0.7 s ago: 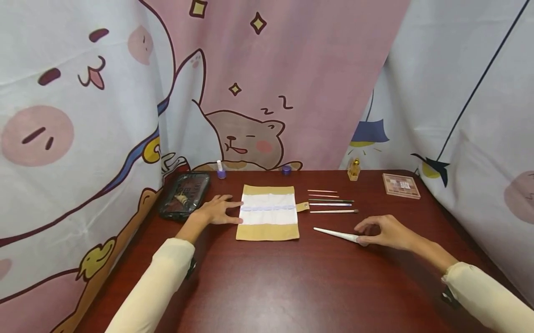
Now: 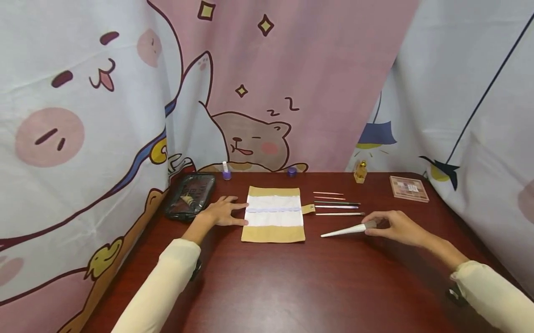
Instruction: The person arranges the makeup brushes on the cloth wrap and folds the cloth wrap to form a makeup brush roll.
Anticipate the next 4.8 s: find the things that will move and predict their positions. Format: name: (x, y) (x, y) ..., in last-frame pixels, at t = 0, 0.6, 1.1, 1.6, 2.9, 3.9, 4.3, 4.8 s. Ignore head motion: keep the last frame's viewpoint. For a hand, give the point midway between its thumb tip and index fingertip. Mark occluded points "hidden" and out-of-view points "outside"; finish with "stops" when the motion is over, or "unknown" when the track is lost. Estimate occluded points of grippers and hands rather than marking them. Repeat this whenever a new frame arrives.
large white powder brush: (348, 230) (340, 207) (315, 197) (294, 194) (255, 190) (254, 200) (253, 206) (252, 213)
right hand: (371, 229) (353, 189) (325, 182) (300, 171) (261, 174) (260, 186) (258, 196) (259, 205)

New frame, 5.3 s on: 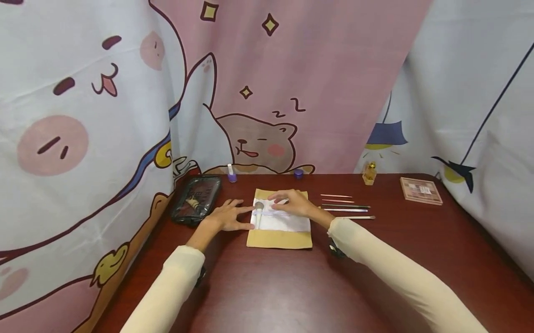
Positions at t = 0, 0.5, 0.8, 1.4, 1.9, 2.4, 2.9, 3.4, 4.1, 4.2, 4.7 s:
slim white makeup brush: (351, 217) (351, 217) (351, 217) (351, 217) (351, 217) (348, 218) (351, 218) (355, 210) (341, 198) (337, 198) (314, 194)
right hand: (277, 204) (312, 197) (337, 196) (368, 205) (374, 215) (373, 218) (376, 214) (378, 196) (352, 175) (345, 175) (319, 172)

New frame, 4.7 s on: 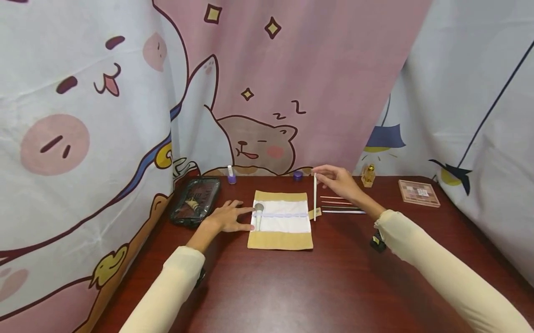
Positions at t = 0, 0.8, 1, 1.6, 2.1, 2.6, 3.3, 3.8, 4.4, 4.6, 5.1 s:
slim white makeup brush: (315, 195) (286, 191) (278, 187) (270, 194) (270, 202) (269, 210) (269, 217) stops
right hand: (320, 174) (291, 170) (286, 168) (276, 177) (275, 185) (275, 197) (275, 208) (282, 206) (314, 197) (327, 195) (353, 196)

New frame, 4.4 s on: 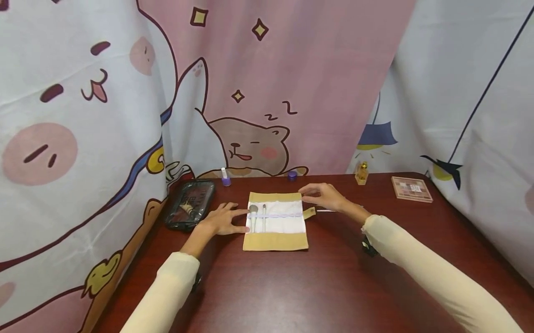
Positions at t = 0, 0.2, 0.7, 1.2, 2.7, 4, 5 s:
slim lavender makeup brush: (329, 211) (329, 211) (329, 211) (329, 211) (347, 220) (342, 205) (297, 201)
right hand: (308, 196) (321, 194) (346, 195) (363, 206) (367, 208) (348, 179) (305, 177)

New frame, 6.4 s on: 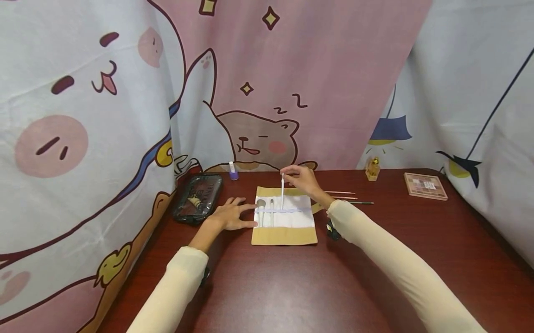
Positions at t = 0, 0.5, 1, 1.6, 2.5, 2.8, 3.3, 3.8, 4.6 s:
slim lavender makeup brush: (282, 192) (282, 200) (282, 207) (283, 213) stops
right hand: (288, 175) (286, 183) (286, 191) (288, 200) (288, 209) (297, 204) (319, 195) (342, 193) (367, 197)

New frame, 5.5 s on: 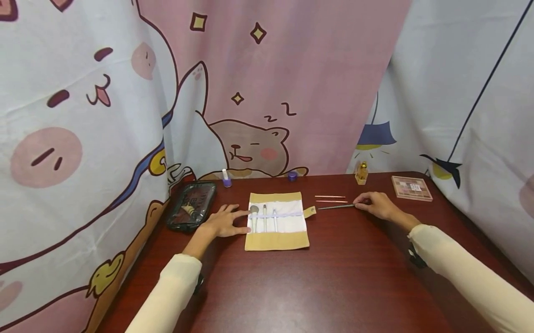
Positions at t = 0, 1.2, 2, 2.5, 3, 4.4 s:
thin dark green makeup brush: (340, 207) (341, 202) (321, 198) (301, 197) (286, 195) (278, 211)
right hand: (361, 205) (357, 180) (330, 175) (309, 177) (297, 174) (287, 192)

